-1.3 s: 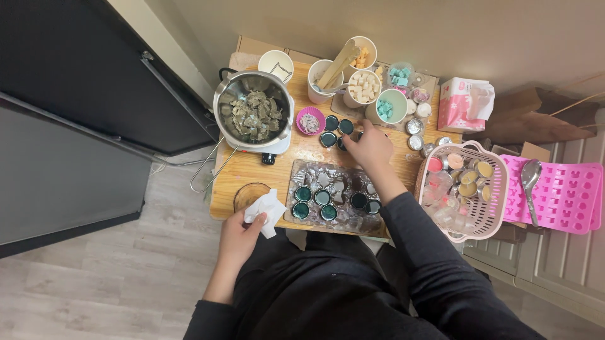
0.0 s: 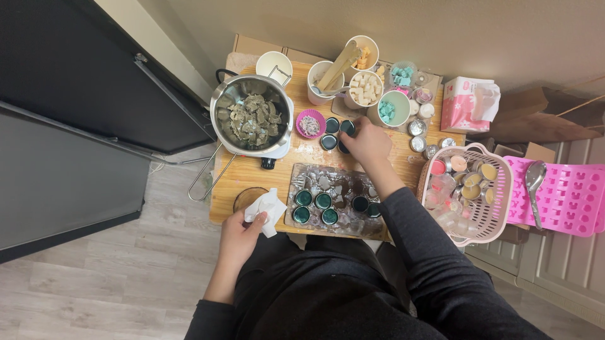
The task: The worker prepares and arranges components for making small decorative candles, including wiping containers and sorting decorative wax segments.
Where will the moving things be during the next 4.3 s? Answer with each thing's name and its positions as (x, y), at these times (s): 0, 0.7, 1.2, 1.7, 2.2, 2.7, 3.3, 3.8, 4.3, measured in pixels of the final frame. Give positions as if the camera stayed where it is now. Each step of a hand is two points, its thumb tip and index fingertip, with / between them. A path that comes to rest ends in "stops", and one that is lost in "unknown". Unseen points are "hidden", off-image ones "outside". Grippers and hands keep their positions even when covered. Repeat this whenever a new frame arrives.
white tissue: (267, 210) (269, 205) (299, 195) (298, 197) (297, 197) (296, 198) (293, 199) (286, 201) (282, 202)
dark green tealight candle: (360, 204) (360, 204) (366, 204) (366, 203) (366, 202) (366, 202) (367, 190) (369, 168) (369, 159)
left hand: (265, 215)/(262, 207) (267, 209)/(264, 203) (297, 198)/(297, 188) (295, 201)/(294, 191) (295, 201)/(293, 192) (295, 203)/(293, 192) (291, 203)/(290, 194) (284, 206)/(283, 197) (280, 206)/(279, 198)
right hand: (340, 135)/(357, 124) (358, 145)/(373, 134) (363, 217)/(373, 191) (365, 215)/(369, 194) (365, 214)/(370, 195) (366, 213)/(371, 195) (367, 203)/(374, 184) (367, 180)/(376, 162) (366, 171)/(376, 152)

